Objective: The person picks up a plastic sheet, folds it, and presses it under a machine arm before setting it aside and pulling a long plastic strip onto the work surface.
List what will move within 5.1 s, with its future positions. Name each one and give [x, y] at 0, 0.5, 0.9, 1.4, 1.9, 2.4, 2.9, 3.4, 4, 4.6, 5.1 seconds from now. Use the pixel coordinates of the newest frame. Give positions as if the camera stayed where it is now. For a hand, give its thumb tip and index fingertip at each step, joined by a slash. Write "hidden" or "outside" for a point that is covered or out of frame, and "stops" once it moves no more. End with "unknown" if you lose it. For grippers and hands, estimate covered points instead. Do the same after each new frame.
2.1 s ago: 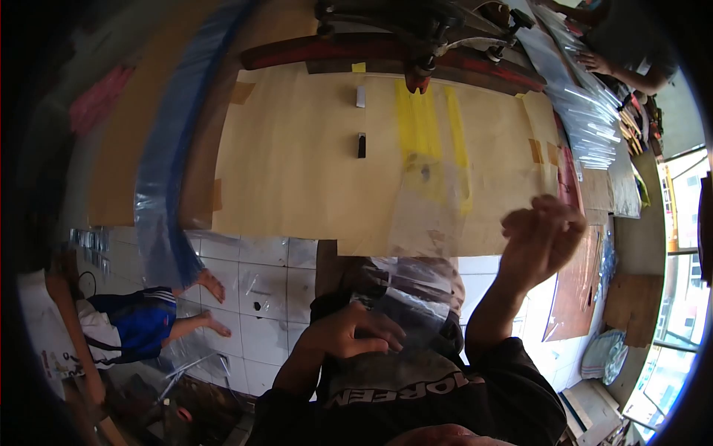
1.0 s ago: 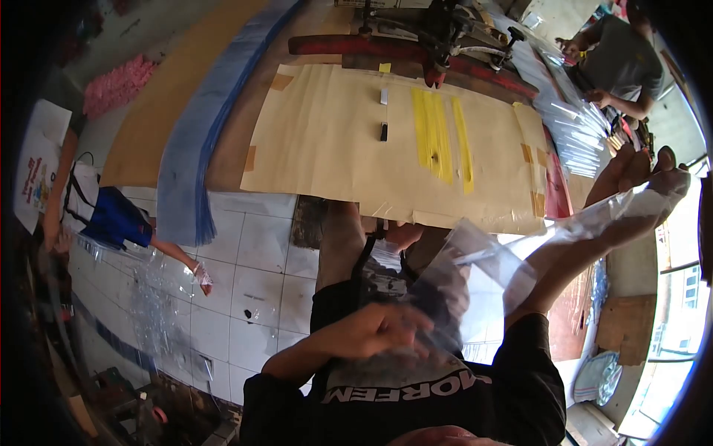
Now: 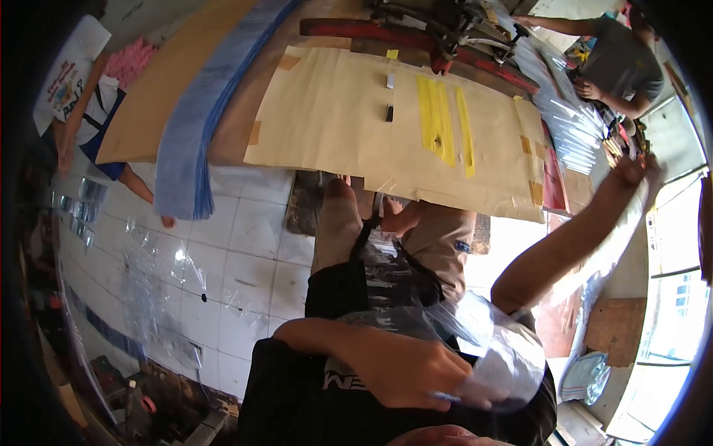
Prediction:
long clear plastic strip: [504, 357] [440, 204] [420, 211] stops
left hand: [447, 404]/[499, 397] [418, 287]/[428, 244] [417, 267]/[423, 230] [420, 267]/[425, 227] [421, 257]/[426, 222] stops
right hand: [659, 183]/[659, 173] [516, 80]/[541, 61] [405, 172]/[423, 136] [399, 140]/[417, 108] [399, 132]/[418, 103] unknown

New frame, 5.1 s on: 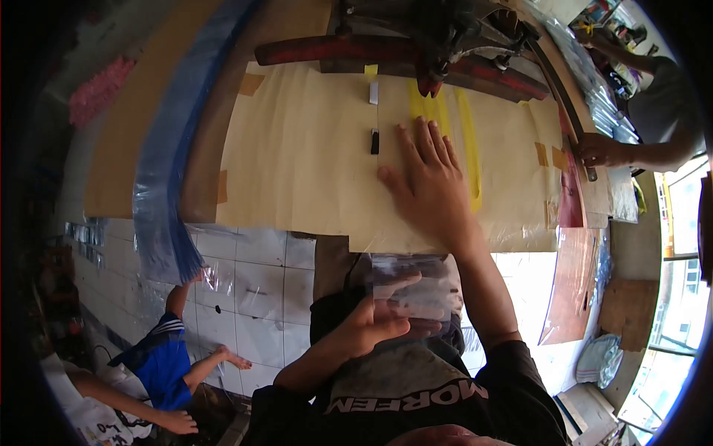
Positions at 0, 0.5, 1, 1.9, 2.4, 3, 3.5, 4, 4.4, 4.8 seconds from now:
long clear plastic strip: [412, 273] [408, 268] [407, 271] [414, 278] [420, 290] [416, 279] [412, 271] [407, 260] stops
left hand: [410, 322]/[418, 274] [407, 309]/[414, 269] [405, 311]/[416, 268] [408, 308]/[419, 271] [428, 330]/[447, 308] [414, 325]/[431, 302] [414, 326]/[431, 285] [406, 309]/[424, 264] [408, 304]/[425, 260] unknown
right hand: [387, 165]/[408, 124] [489, 170]/[482, 189] [492, 173]/[484, 192] [398, 202]/[404, 156] [409, 233]/[415, 184] [388, 134]/[400, 92] [391, 186]/[410, 135] [383, 167]/[402, 120] unknown

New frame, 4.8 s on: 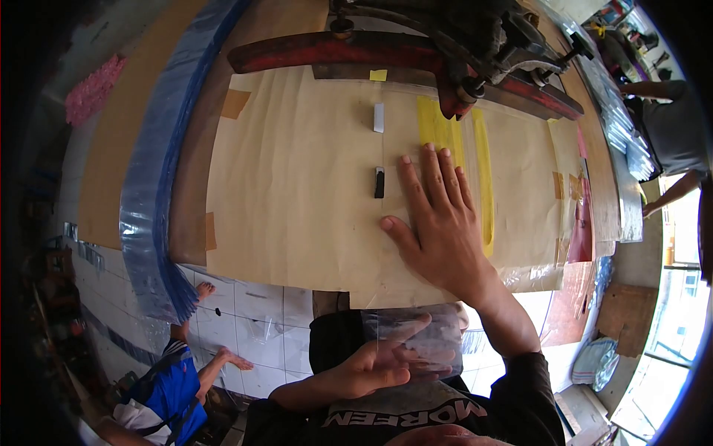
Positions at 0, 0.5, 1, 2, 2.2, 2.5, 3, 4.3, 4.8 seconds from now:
long clear plastic strip: [416, 324] [417, 324] [424, 328] [425, 330] [419, 331] [413, 331] [412, 333] [424, 339] [460, 371]

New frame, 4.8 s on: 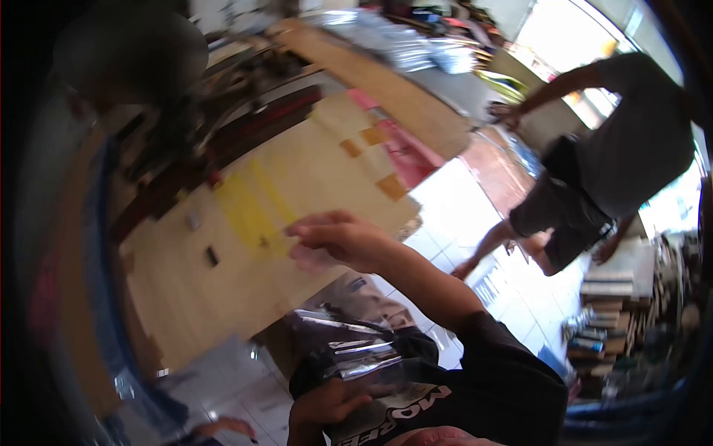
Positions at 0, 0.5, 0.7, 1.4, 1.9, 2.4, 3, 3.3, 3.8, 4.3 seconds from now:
long clear plastic strip: [348, 340] [368, 350] [363, 352] [301, 374] [285, 401] [353, 387] [358, 381] [350, 388] [340, 345] [328, 350]
left hand: [369, 398]/[390, 385] [364, 396]/[385, 385] [364, 395]/[383, 384] [350, 404]/[364, 387] [339, 422]/[355, 410] [346, 416]/[358, 399] [338, 408]/[342, 379] [323, 400]/[322, 373] [377, 388]/[357, 389] [350, 393]/[357, 391]
right hand: [302, 227]/[291, 229] [346, 135]/[337, 147] [356, 139]/[343, 152] [272, 181]/[270, 159] [195, 299]/[174, 264] [230, 404]/[189, 385] [222, 420]/[190, 396] [305, 374]/[282, 356] [330, 302]/[332, 309] [352, 320]/[340, 319]

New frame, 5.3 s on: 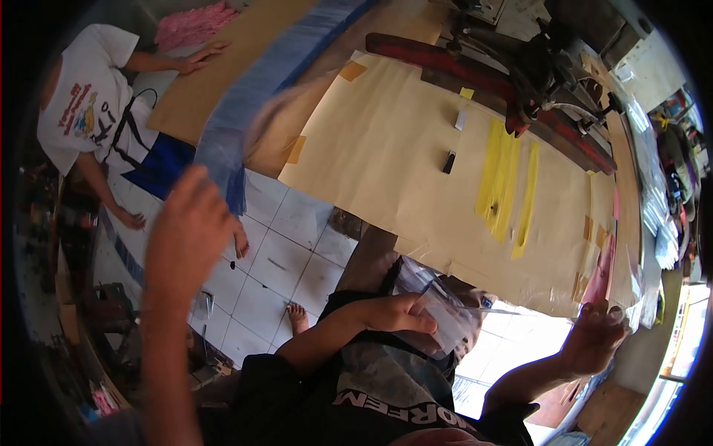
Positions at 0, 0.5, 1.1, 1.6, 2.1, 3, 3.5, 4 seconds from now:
long clear plastic strip: [446, 312] [491, 300] [466, 320] [436, 287] [440, 313] [434, 315] [434, 317] [365, 297]
left hand: [433, 325]/[444, 316] [433, 324]/[452, 306] [427, 331]/[447, 307] [450, 255]/[454, 245] [430, 347]/[446, 301] [422, 358]/[452, 321] [421, 361]/[435, 338] [393, 368]/[396, 347]
right hand: [622, 337]/[614, 315] [623, 295]/[624, 277] [625, 233]/[618, 203] [514, 428]/[505, 428] [458, 277]/[456, 257] [465, 247]/[451, 237] [452, 262]/[436, 254] [370, 315]/[355, 271]

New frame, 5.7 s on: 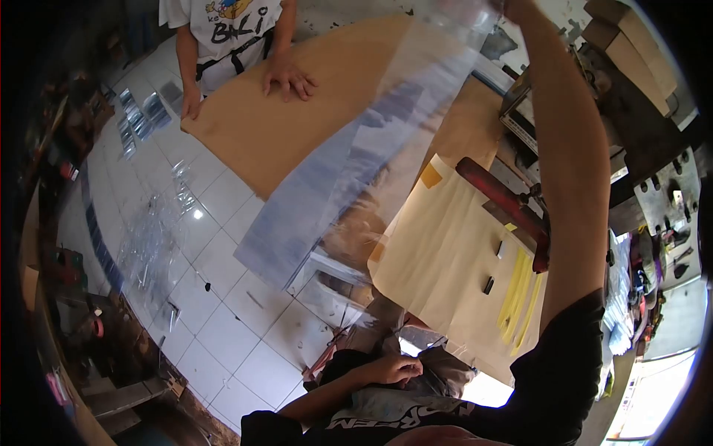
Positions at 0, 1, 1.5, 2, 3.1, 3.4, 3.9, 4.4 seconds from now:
long clear plastic strip: [390, 151] [370, 194] [356, 251] [335, 276] [444, 380] [488, 372] [480, 410] [518, 400]
left hand: [419, 370]/[419, 370] [419, 377]/[418, 378] [418, 385]/[418, 385] [417, 389]/[417, 389] [455, 356]/[486, 363] [535, 347]/[554, 346] [595, 253]/[609, 251] [485, 288]/[498, 277]
right hand: outside/[485, 0] [351, 218]/[352, 182] [366, 278]/[349, 255] [350, 315]/[336, 308] [505, 374]/[499, 323] [501, 376]/[500, 342] [470, 393]/[467, 387] [534, 394]/[529, 393]

